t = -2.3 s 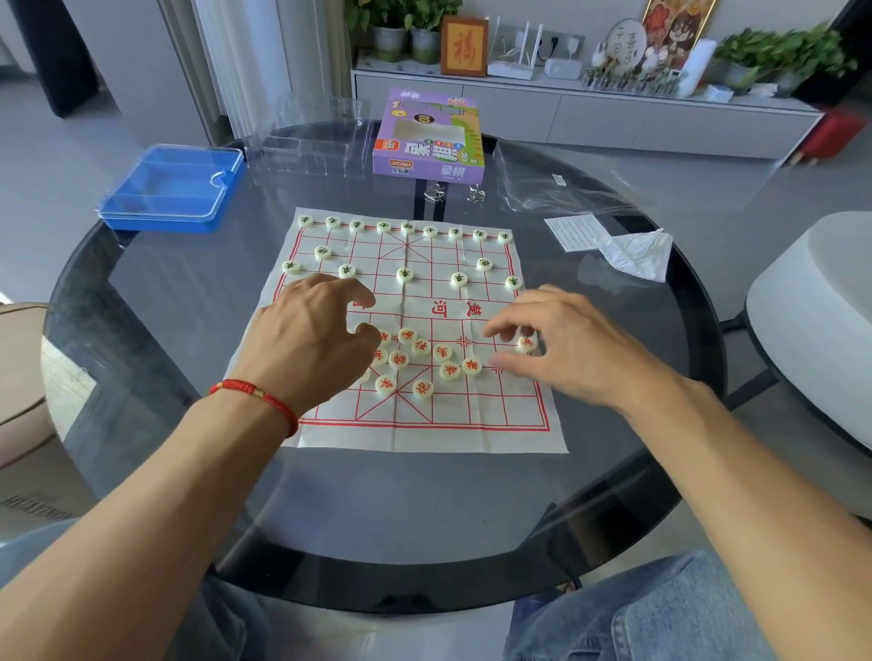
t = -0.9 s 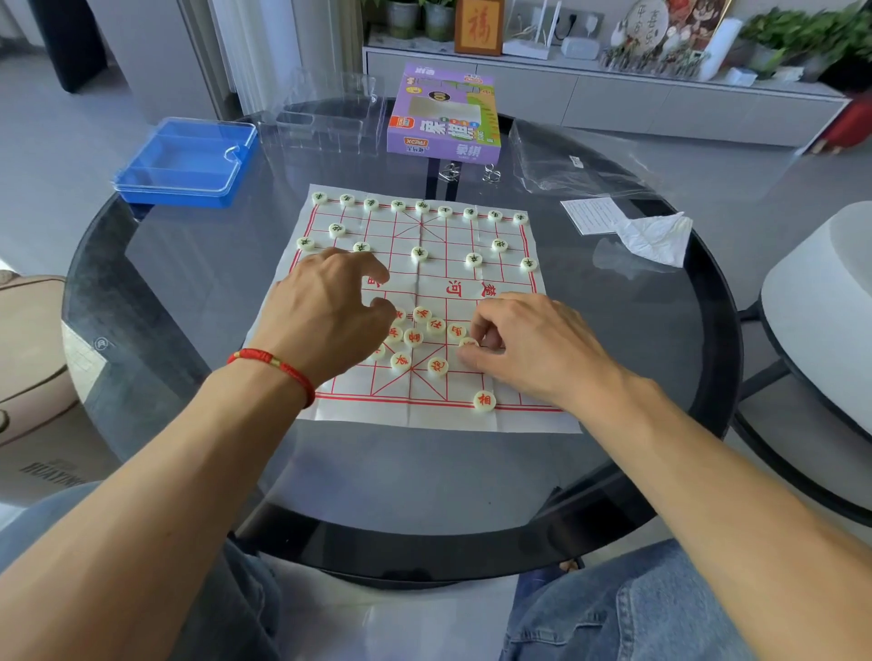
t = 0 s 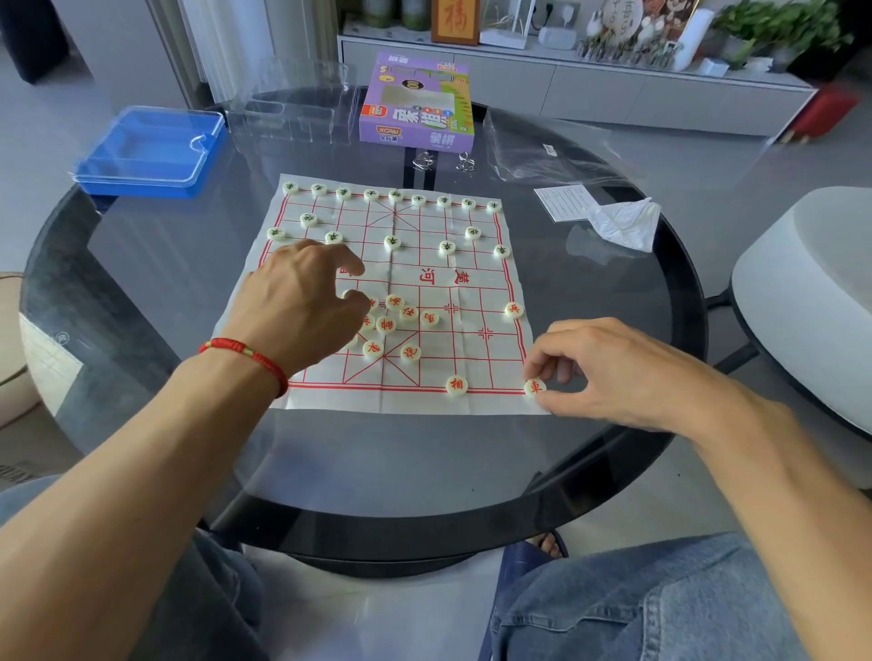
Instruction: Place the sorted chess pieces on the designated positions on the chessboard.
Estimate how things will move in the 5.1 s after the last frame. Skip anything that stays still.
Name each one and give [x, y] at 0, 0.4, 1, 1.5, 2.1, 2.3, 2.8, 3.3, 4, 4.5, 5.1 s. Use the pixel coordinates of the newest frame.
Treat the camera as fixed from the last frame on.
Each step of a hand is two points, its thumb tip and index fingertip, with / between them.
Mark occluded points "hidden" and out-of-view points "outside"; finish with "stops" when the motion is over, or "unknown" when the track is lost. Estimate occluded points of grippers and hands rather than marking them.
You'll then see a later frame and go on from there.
red horse chess piece: [431, 318] [431, 318] [466, 341] [496, 369] [494, 387] stops
red advisor chess piece: [409, 312] [409, 312] [409, 312] [409, 312] [409, 312] [409, 312] [408, 314] [422, 385] stops
red cannon chess piece: [410, 353] [410, 353] [410, 353] [410, 353] [410, 353] [410, 353] [410, 353] [410, 353] [411, 346] [485, 315] [483, 328]
left hand: [361, 288]/[362, 260] [356, 284]/[358, 256] [352, 275]/[354, 249] [355, 278]/[357, 251] [358, 280]/[359, 253] [356, 279]/[357, 253] [348, 274]/[351, 248] [354, 273]/[357, 248] [354, 276]/[356, 251] [354, 273]/[357, 248] [345, 275]/[350, 248]
right hand: [531, 397]/[530, 382] [471, 337]/[471, 321] [469, 356]/[451, 328] [492, 376]/[478, 356] [491, 394]/[474, 371] [469, 355]/[470, 342] [399, 316]/[417, 307] [415, 390]/[421, 373] [397, 349]/[410, 335] [477, 313]/[491, 314] [482, 335]/[470, 318]

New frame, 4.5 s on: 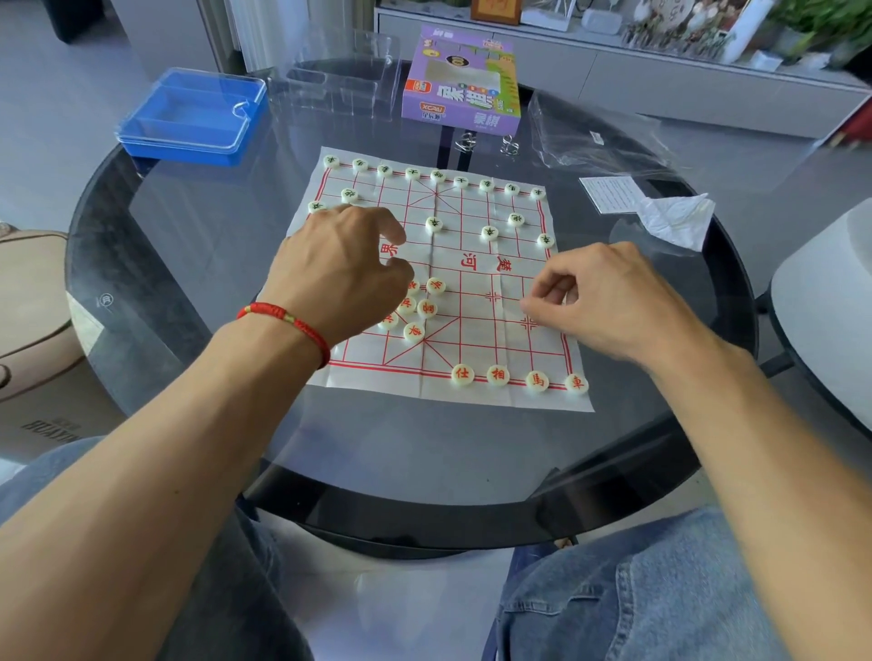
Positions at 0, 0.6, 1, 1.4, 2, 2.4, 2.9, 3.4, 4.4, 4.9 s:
red cannon chess piece: [530, 305] [526, 319] [530, 323] [530, 323] [531, 324] [531, 324] [531, 324] [529, 322] hidden hidden
red soldier chess piece: [436, 285] [436, 285] [436, 285] [436, 285] [491, 277] [493, 296] [492, 292] [492, 293] hidden hidden
left hand: [401, 253]/[403, 226] [391, 253]/[396, 226] [378, 245]/[379, 218] [315, 240]/[327, 214] [301, 244]/[310, 218] stops
right hand: [522, 302]/[537, 304] [525, 325]/[512, 307] [522, 327]/[522, 308] [460, 287]/[456, 273] [490, 280]/[488, 274] [495, 298]/[487, 285] [493, 297]/[483, 281] [526, 326]/[527, 309] [422, 312]/[430, 294] [433, 318]/[434, 302]

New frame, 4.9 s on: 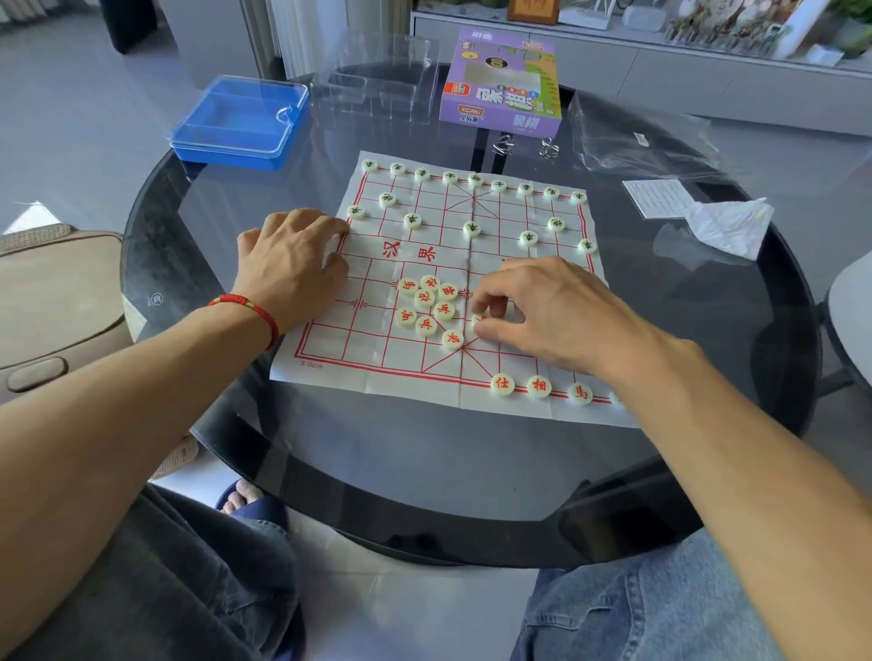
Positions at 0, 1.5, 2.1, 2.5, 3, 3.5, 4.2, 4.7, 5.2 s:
red general chess piece: [478, 322] [459, 376] stops
red chariot chess piece: [452, 339] [452, 339] [454, 338] [415, 310] [334, 326] [304, 352] [299, 358] stops
red soldier chess piece: [406, 316] [406, 316] [406, 316] [406, 316] [406, 316] [406, 316] [406, 317] [376, 298] [334, 266]
left hand: [343, 247]/[349, 220] [344, 246]/[350, 219] [340, 246]/[348, 220] [388, 273]/[402, 278] [341, 323]/[346, 316] [311, 335]/[308, 341] [285, 334]/[297, 319] [370, 294]/[378, 304] [328, 257]/[341, 251]
right hand: [471, 325]/[472, 308] [459, 381]/[459, 365] [437, 339]/[463, 329] [420, 319]/[414, 296] [399, 311]/[391, 279] [427, 309]/[421, 299] [399, 314]/[401, 296] [360, 300]/[384, 288] [453, 265]/[448, 266]

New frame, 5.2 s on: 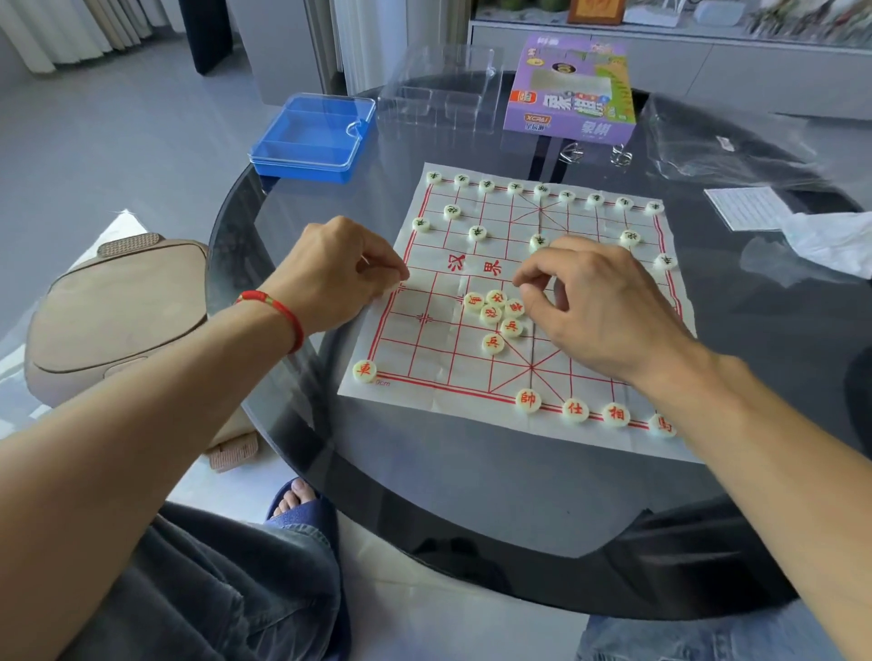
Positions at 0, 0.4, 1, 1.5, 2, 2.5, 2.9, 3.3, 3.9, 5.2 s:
red horse chess piece: [473, 301] [473, 301] [448, 314] [412, 373] stops
red advisor chess piece: [496, 297] [496, 297] [496, 297] [496, 297] [496, 297] [486, 296] [474, 287] [492, 393] stops
red elephant chess piece: [515, 308] [515, 308] [515, 308] [515, 308] [515, 308] [515, 308] [515, 308] [515, 308] hidden [475, 320]
left hand: [396, 271]/[407, 265] [406, 269]/[415, 259] [405, 288]/[412, 266] [400, 288]/[409, 256] [397, 283]/[410, 255] [395, 284]/[411, 261] [395, 284]/[412, 262] [391, 279]/[413, 258] [391, 282]/[412, 258] [465, 322]/[472, 308]
right hand: [525, 282]/[517, 282] [503, 290]/[500, 290] [443, 311]/[441, 298] [403, 372]/[395, 352] [482, 278]/[490, 278] [480, 279]/[471, 271] [467, 281]/[468, 269] [477, 390]/[461, 344] [492, 349]/[489, 326] [445, 337]/[476, 314]

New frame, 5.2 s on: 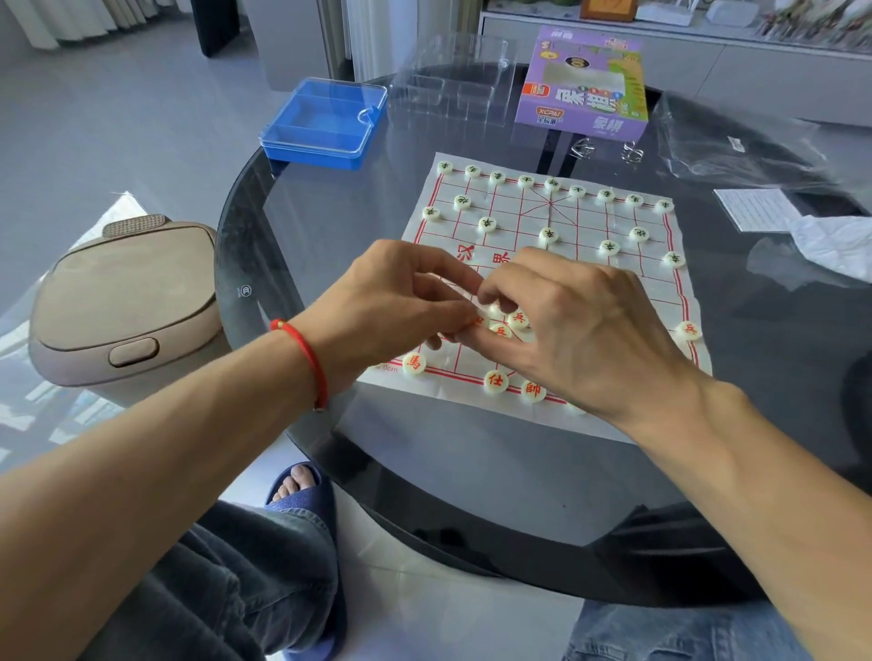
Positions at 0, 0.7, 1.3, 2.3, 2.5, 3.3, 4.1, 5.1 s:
red elephant chess piece: [485, 308] [459, 361] [453, 370] stops
red soldier chess piece: [500, 330] hidden hidden [493, 307] [478, 280] [475, 285] stops
red soldier chess piece: [519, 320] [519, 320] [519, 320] [519, 320] [519, 320] [519, 320] [552, 297] hidden
left hand: [475, 311]/[482, 297] [418, 276]/[440, 247] [409, 264]/[432, 242] [390, 266]/[405, 246] [390, 271]/[404, 250] [413, 278]/[440, 259] [444, 299]/[485, 269] [431, 279]/[468, 259]
right hand: [457, 324]/[487, 302] [452, 368]/[473, 349] [438, 378]/[459, 354] [485, 308]/[487, 295] [474, 276]/[471, 261] [524, 274]/[517, 268] [545, 300]/[553, 288] [494, 307]/[495, 287]

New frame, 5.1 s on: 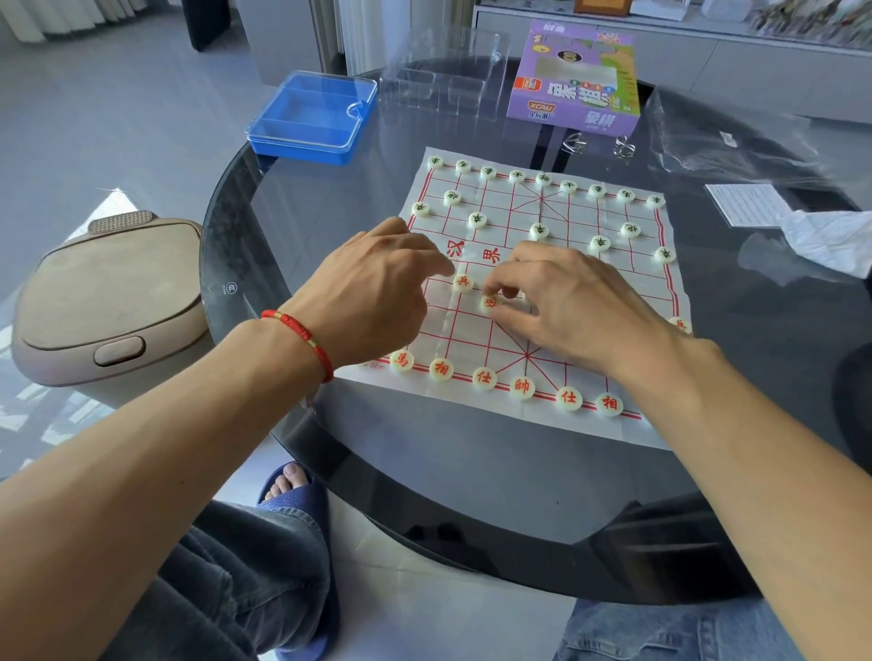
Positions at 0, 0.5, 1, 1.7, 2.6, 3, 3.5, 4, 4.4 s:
red cannon chess piece: [489, 303] [456, 282] [415, 300] stops
left hand: [419, 276]/[457, 255] [456, 273]/[459, 268] [415, 283]/[427, 276] [412, 263]/[423, 254] [428, 298]/[438, 271] [430, 301]/[443, 276] [421, 281]/[427, 251] [551, 161]/[563, 146] [470, 121]/[464, 83]
right hand: [483, 303]/[484, 283] [460, 282]/[485, 266] [569, 242]/[572, 256] [558, 264]/[560, 277] [561, 265]/[563, 276] [558, 269]/[560, 280] [574, 253]/[575, 270] [692, 189]/[692, 167] [681, 172]/[671, 156]

